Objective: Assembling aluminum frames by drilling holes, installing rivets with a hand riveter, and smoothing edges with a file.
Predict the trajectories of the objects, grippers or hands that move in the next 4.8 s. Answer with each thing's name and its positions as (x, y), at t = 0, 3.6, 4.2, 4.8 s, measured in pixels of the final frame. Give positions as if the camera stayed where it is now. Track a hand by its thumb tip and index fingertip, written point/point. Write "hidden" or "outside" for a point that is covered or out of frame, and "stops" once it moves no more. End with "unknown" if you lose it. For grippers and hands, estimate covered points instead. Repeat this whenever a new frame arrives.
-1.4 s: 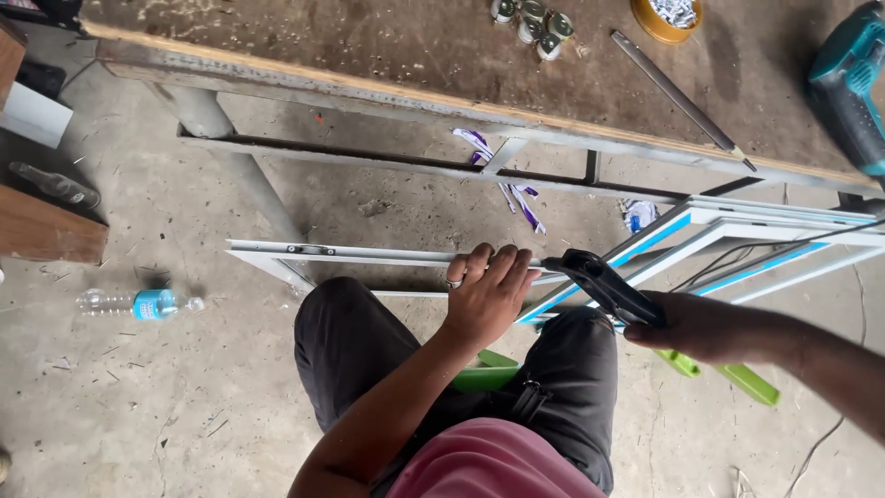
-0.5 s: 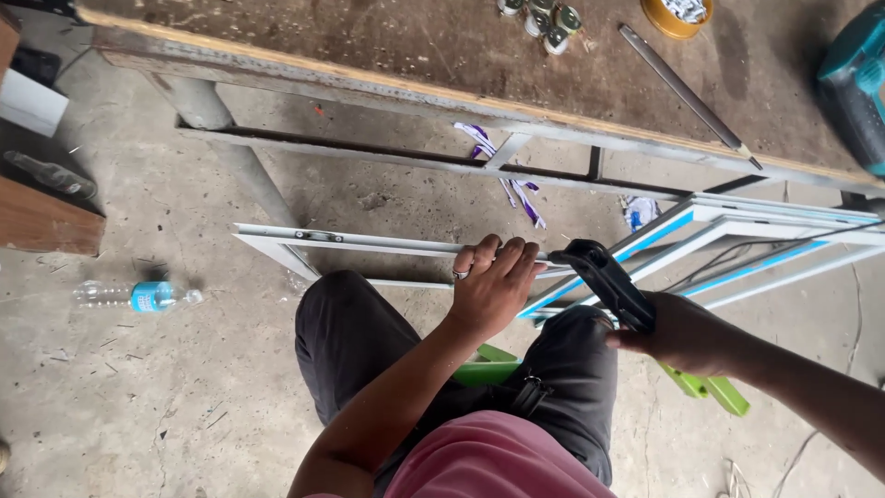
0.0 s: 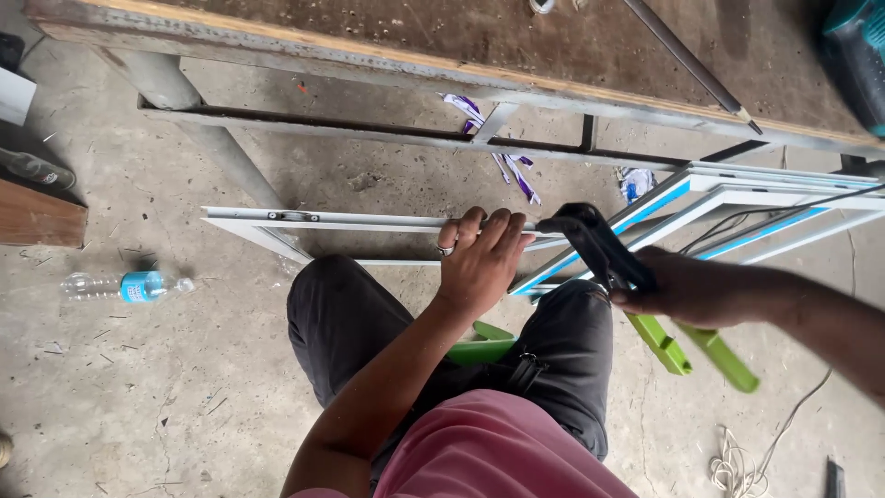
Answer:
white aluminum frame with rollers: (387, 238) outside outside (243, 316)
black hand riveter with green handles: (640, 288) hidden (636, 311) (692, 229)
left hand: (531, 231)/(517, 223) outside outside (340, 385)/(305, 367)

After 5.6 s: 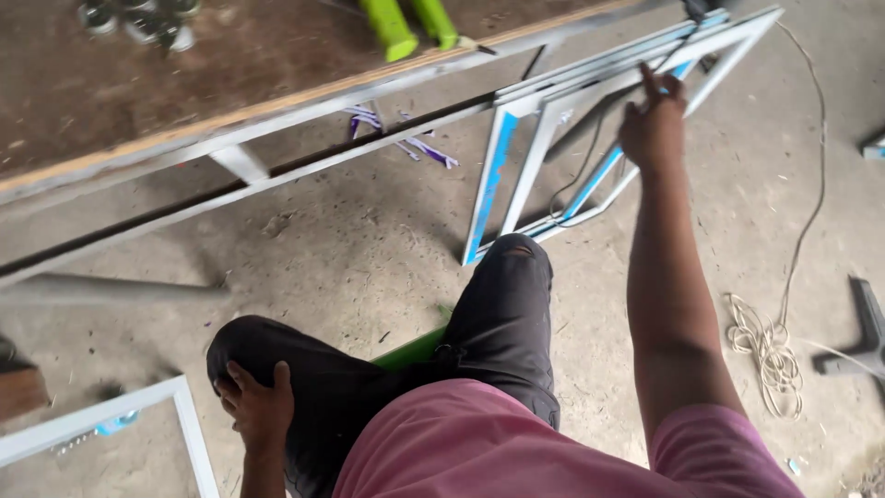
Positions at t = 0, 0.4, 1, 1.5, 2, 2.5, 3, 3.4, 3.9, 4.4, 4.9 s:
white aluminum frame with slots and blue film: (615, 141) (621, 145) (566, 164) (570, 140) (571, 139) (571, 134) (571, 139) (570, 138) (582, 170) (388, 234) (262, 298)
left hand: (279, 365)/(226, 369) (282, 367)/(229, 365) (487, 217)/(458, 175) (487, 137)/(478, 145) (485, 139)/(479, 148) (486, 139)/(480, 159) (485, 139)/(484, 155) (490, 135)/(478, 164) (487, 179)/(476, 179) (225, 250)/(238, 244) (33, 391)/(49, 358)
right hand: (629, 103)/(640, 61) (594, 120)/(622, 86) (561, 119)/(579, 96) (586, 86)/(572, 50) (557, 97)/(576, 45) (573, 83)/(578, 49) (562, 94)/(580, 47) (572, 88)/(582, 49) (569, 135)/(583, 88) (342, 212)/(321, 182) (210, 289)/(167, 278)

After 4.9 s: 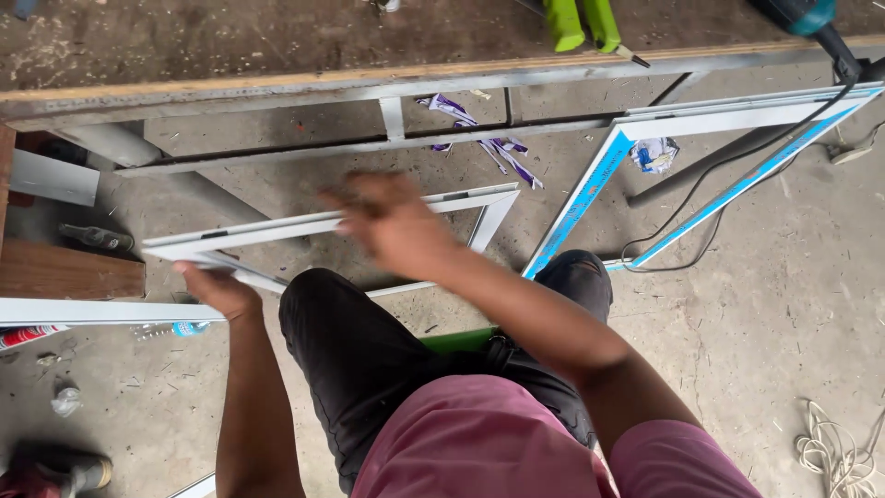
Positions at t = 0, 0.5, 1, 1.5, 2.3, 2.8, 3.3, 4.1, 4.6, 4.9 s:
black hand riveter with green handles: (581, 19) outside outside outside outside outside outside outside outside outside
left hand: (173, 265)/(187, 245) (199, 239)/(192, 244) (316, 237)/(304, 223) (356, 234)/(329, 226) (359, 232)/(333, 223) (360, 235)/(340, 222) (363, 241)/(336, 239) (364, 242)/(339, 237) (359, 239)/(344, 233) (362, 243)/(334, 242)
right hand: (349, 212)/(326, 191) (546, 34)/outside outside outside outside outside outside outside unknown

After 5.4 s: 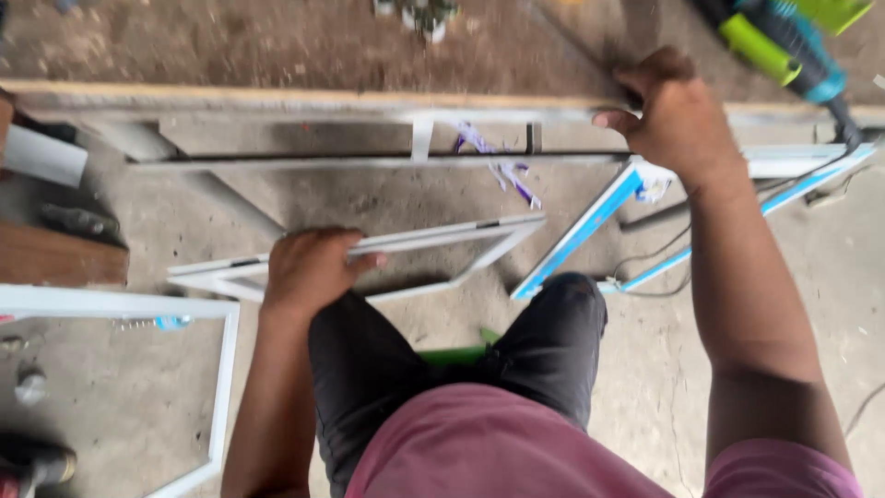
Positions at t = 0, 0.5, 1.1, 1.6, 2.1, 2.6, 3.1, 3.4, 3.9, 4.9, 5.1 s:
white aluminum frame with slots and blue film: (366, 268) (369, 284) (369, 304) (369, 299) (376, 303) (363, 305) (362, 304) (364, 302) (361, 301) (365, 306) (364, 308)
flat metal file: (602, 66) (704, 186) (564, 298) (534, 286) (524, 290) (522, 298) (510, 287) (516, 292) (523, 295) (552, 285) (533, 284)
left hand: (384, 262)/(355, 261) (470, 273)/(451, 265) (471, 320)/(466, 309) (479, 309)/(478, 295) (484, 310)/(477, 295) (484, 314)/(479, 300) (481, 317)/(475, 303) (481, 317)/(474, 303) (481, 313)/(479, 298) (480, 319)/(477, 303) (482, 312)/(476, 307)
right hand: (604, 110)/(612, 78) (766, 158)/(787, 169) (663, 318)/(588, 312) (567, 322)/(512, 325) (590, 315)/(527, 321) (604, 323)/(543, 332) (589, 314)/(537, 326) (583, 311)/(533, 327) (587, 308)/(552, 330) (619, 305)/(575, 298) (602, 311)/(558, 303)

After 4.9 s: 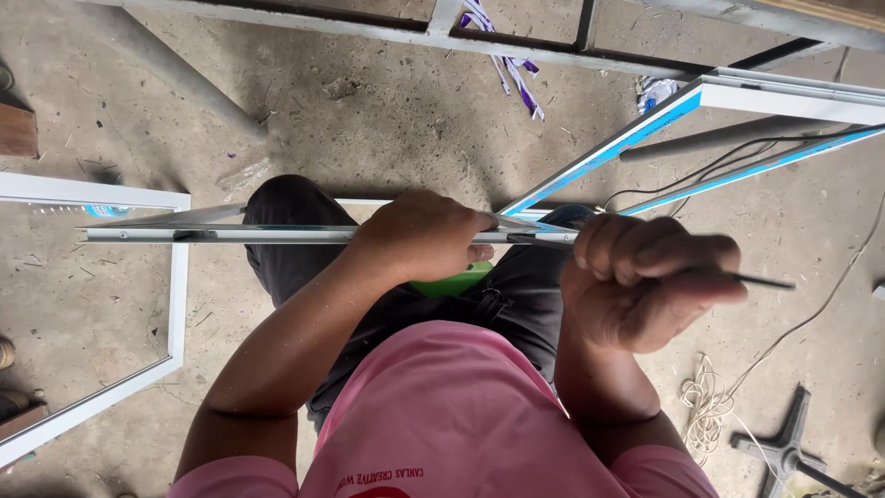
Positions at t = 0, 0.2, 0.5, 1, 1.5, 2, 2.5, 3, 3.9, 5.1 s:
white aluminum frame with slots and blue film: (348, 225) (347, 229) (348, 223) (354, 213) (361, 233) (368, 240) (366, 230) (357, 235) (356, 230) (361, 225)
flat metal file: (643, 260) (600, 246) (605, 233) (643, 217) (706, 256) (686, 308) (635, 276) (593, 263) (628, 287) (622, 272)
left hand: (487, 256)/(483, 234) (493, 250)/(482, 239) (491, 248)/(491, 226) (491, 236)/(479, 222) (488, 260)/(475, 242) (495, 273)/(489, 246) (499, 258)/(484, 238) (503, 253)/(486, 236) stops
right hand: (725, 296)/(651, 271) (678, 290)/(616, 267) (699, 273)/(636, 250) (703, 260)/(662, 248) (799, 311)/(797, 278) (803, 364)/(700, 327) (740, 326)/(651, 300) (692, 309)/(615, 274) (721, 332)/(628, 296) (709, 316)/(616, 289)

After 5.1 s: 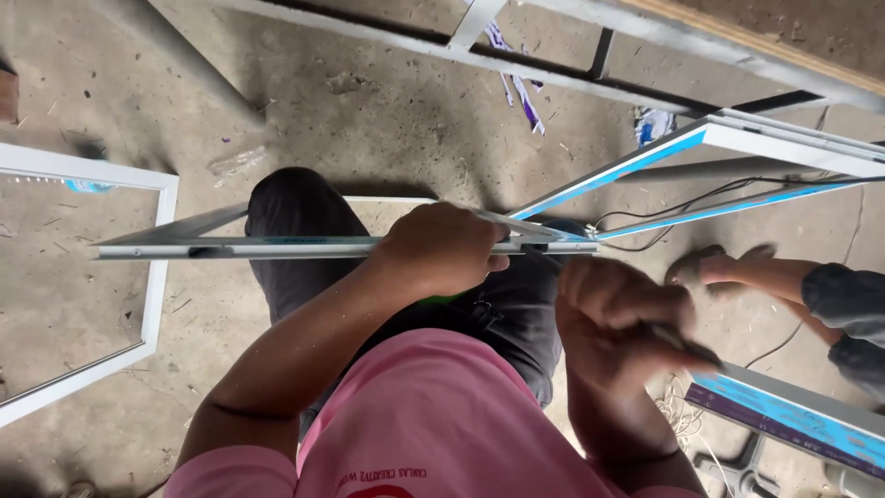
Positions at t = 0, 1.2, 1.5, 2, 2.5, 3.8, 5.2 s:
flat metal file: (629, 313) (703, 325) (733, 327) (677, 285) (642, 301) (694, 329) (674, 296)
left hand: (502, 268)/(487, 252) (499, 266)/(482, 249) (496, 268)/(475, 252) (495, 267)/(475, 252) (496, 269)/(488, 248) (495, 267)/(477, 249) (489, 279)/(499, 232)
right hand: (714, 367)/(620, 327) (826, 405)/(706, 357) (866, 411)/(766, 361) (767, 326)/(677, 289) (729, 337)/(620, 303) (809, 412)/(675, 341) (760, 350)/(644, 308)

